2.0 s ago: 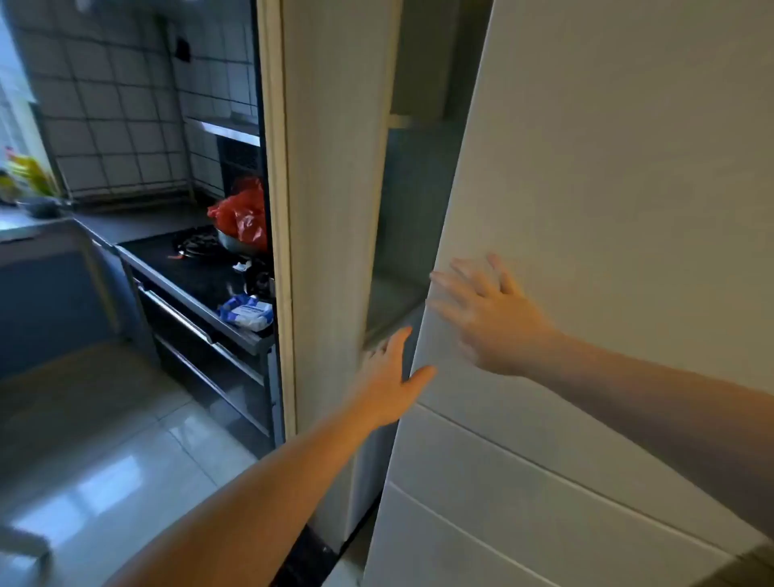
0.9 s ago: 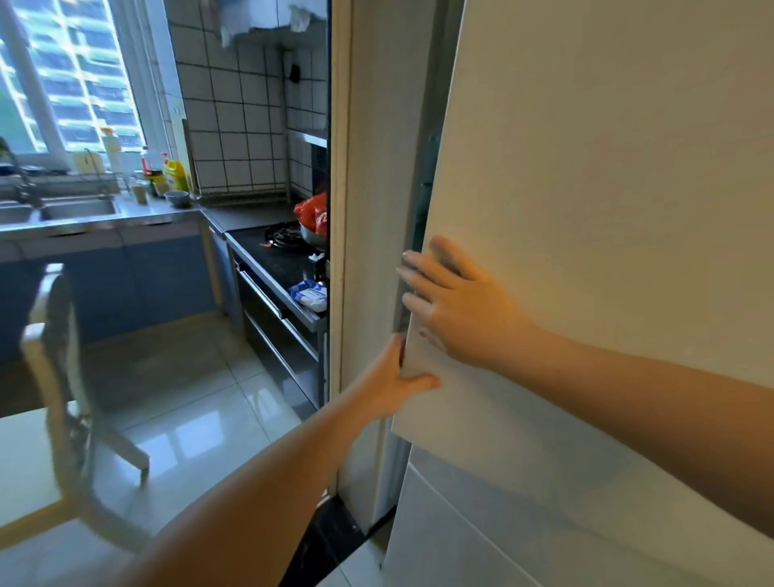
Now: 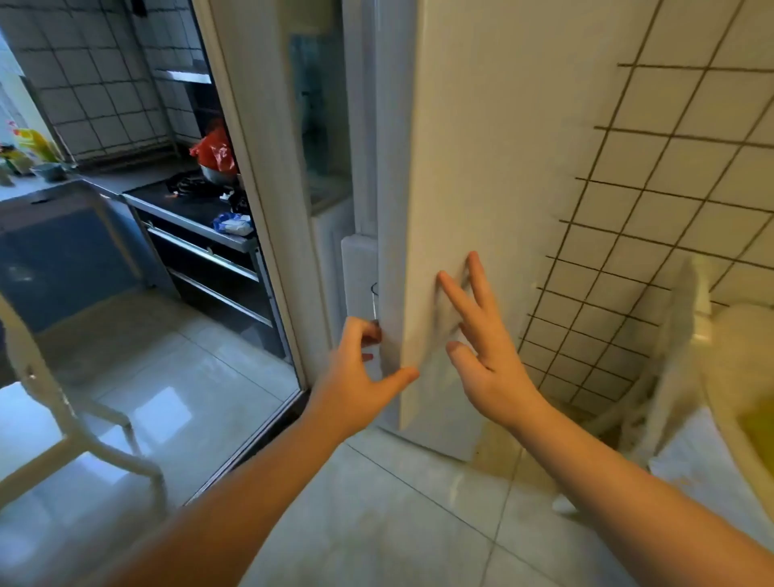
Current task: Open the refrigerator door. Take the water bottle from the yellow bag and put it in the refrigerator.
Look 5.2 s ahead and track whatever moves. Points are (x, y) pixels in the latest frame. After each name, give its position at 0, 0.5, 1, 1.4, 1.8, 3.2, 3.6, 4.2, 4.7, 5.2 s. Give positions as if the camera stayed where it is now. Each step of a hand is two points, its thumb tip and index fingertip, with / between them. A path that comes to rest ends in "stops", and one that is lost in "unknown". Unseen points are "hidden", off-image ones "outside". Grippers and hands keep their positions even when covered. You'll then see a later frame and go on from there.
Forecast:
white refrigerator door: (496, 194) outside outside outside stops
left hand: (417, 371)/(384, 336) (687, 500)/(618, 399) outside outside outside outside outside outside outside outside
right hand: (453, 345)/(442, 275) (725, 444)/(692, 363) outside outside outside outside outside outside outside outside

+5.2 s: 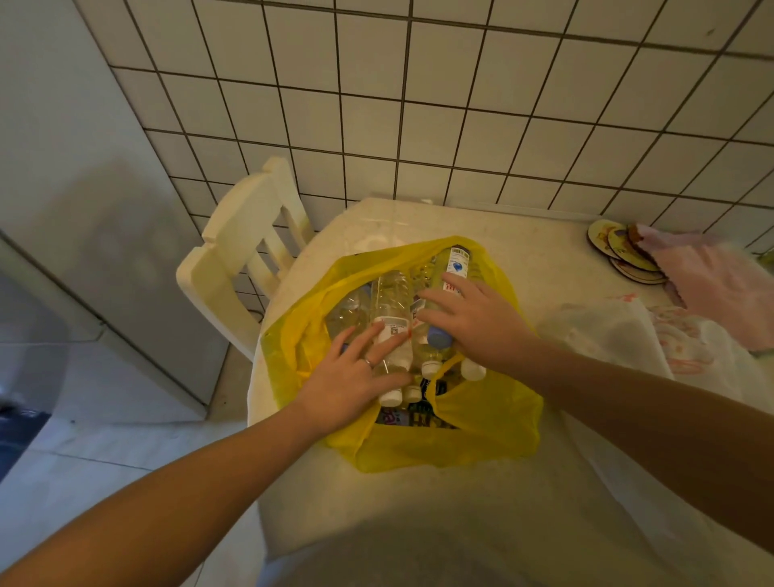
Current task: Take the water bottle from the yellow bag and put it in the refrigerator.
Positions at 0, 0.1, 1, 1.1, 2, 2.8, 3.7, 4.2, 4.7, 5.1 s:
white-capped water bottle with red label: (392, 333) (393, 329) (301, 415) (263, 494) hidden hidden outside outside outside outside
blue-capped water bottle: (450, 290) (453, 291) (476, 353) (422, 410) hidden outside outside outside outside outside
left hand: (382, 389)/(408, 373) (382, 389)/(412, 366) (262, 340)/(271, 317) (203, 414)/(217, 390) unknown
right hand: (450, 336)/(427, 314) (446, 325)/(430, 301) (480, 281)/(457, 279) (423, 324)/(403, 320) unknown

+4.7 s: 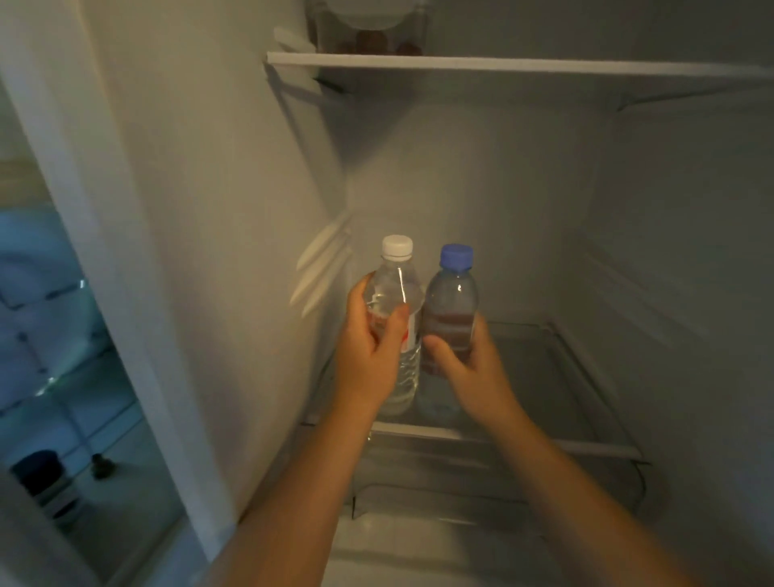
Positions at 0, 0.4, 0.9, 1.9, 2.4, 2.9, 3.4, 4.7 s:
white-capped water bottle with red label: (394, 329) (393, 323) (376, 284) (363, 265) (363, 265) (363, 265) (363, 265) hidden
blue-capped water bottle: (447, 333) (444, 322) (417, 282) (401, 266) (401, 266) (401, 266) (401, 266) hidden
left hand: (404, 308)/(389, 287) (407, 381)/(378, 346) (387, 337)/(368, 329) (388, 349)/(381, 330) (399, 501)/(373, 437) outside unknown
right hand: (424, 339)/(437, 314) (420, 393)/(425, 363) (401, 343)/(420, 327) (419, 344)/(436, 322) (442, 510)/(465, 444) outside unknown

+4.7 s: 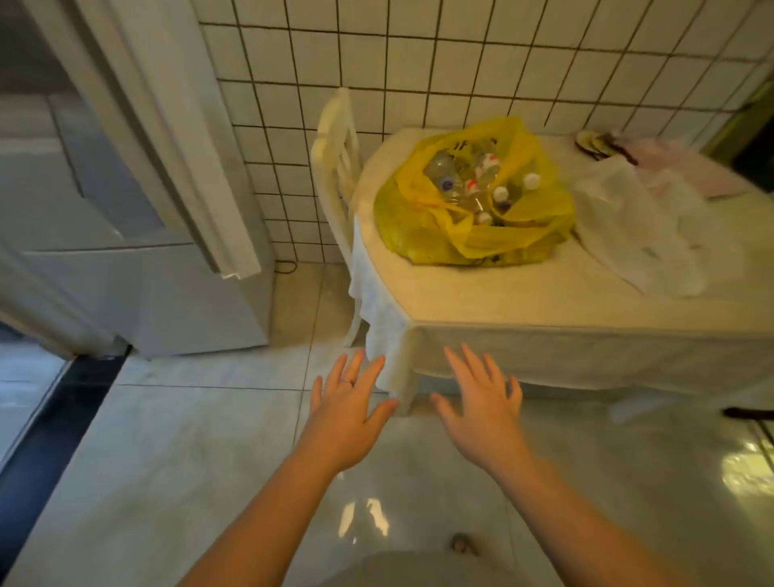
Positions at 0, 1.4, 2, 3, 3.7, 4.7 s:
yellow plastic bag: (475, 197) (487, 169) (506, 162) (512, 185) stops
white-capped water bottle with red label: hidden (487, 175) (487, 175) (487, 175) (493, 176) (519, 129)
white-capped water bottle with red label: hidden hidden (514, 172) (514, 172) (519, 172) (585, 132)
left hand: (394, 393)/(380, 350) (494, 193)/(487, 180) (529, 188)/(531, 185) (530, 197)/(526, 179) (478, 193)/(507, 161) (522, 95)/(520, 86)
right hand: (433, 390)/(448, 343) (512, 186)/(496, 166) (552, 155)/(543, 156) (558, 189)/(540, 163) (538, 183)/(523, 167) (632, 61)/(624, 59)

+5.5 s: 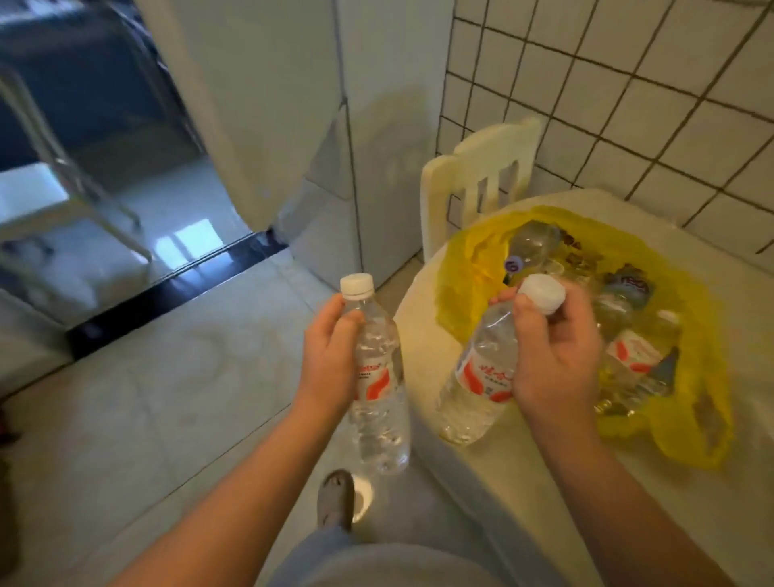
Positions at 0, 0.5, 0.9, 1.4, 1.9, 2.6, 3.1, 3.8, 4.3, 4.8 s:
white-capped water bottle with red label: (375, 378) (7, 354) outside outside (55, 7) outside outside outside outside outside
white-capped water bottle with red label: (490, 369) (119, 324) outside outside (89, 3) outside outside outside outside outside
left hand: (361, 304)/(375, 305) outside/(38, 297) outside outside outside outside outside outside outside outside
right hand: (519, 291)/(519, 285) (84, 252)/(102, 253) outside outside outside outside outside outside outside outside

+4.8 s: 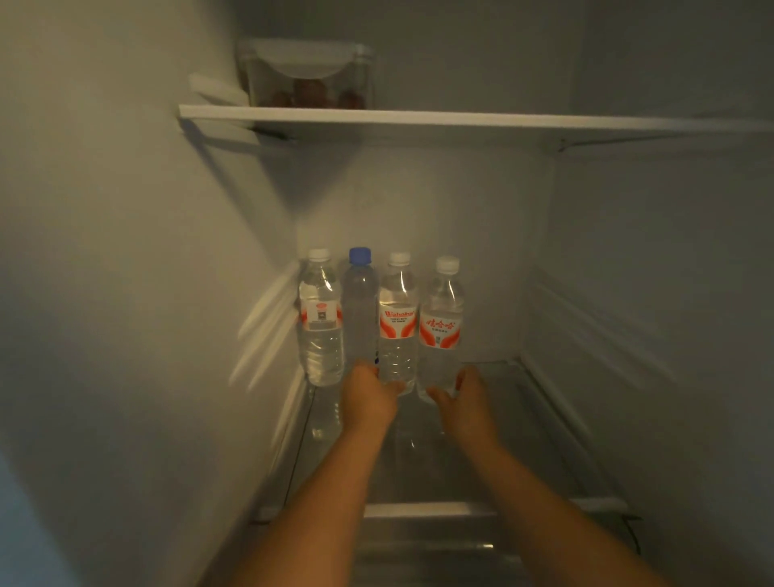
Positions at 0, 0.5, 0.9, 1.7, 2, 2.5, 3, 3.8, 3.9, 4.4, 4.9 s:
white-capped water bottle with red label: (440, 330) (439, 313) (440, 314) (440, 314) (440, 314) (440, 314) hidden hidden hidden hidden hidden
left hand: (403, 383)/(393, 378) (395, 366)/(387, 373) (401, 397)/(400, 390) outside unknown
right hand: (430, 387)/(448, 380) (429, 365)/(447, 362) (448, 405)/(445, 389) outside unknown

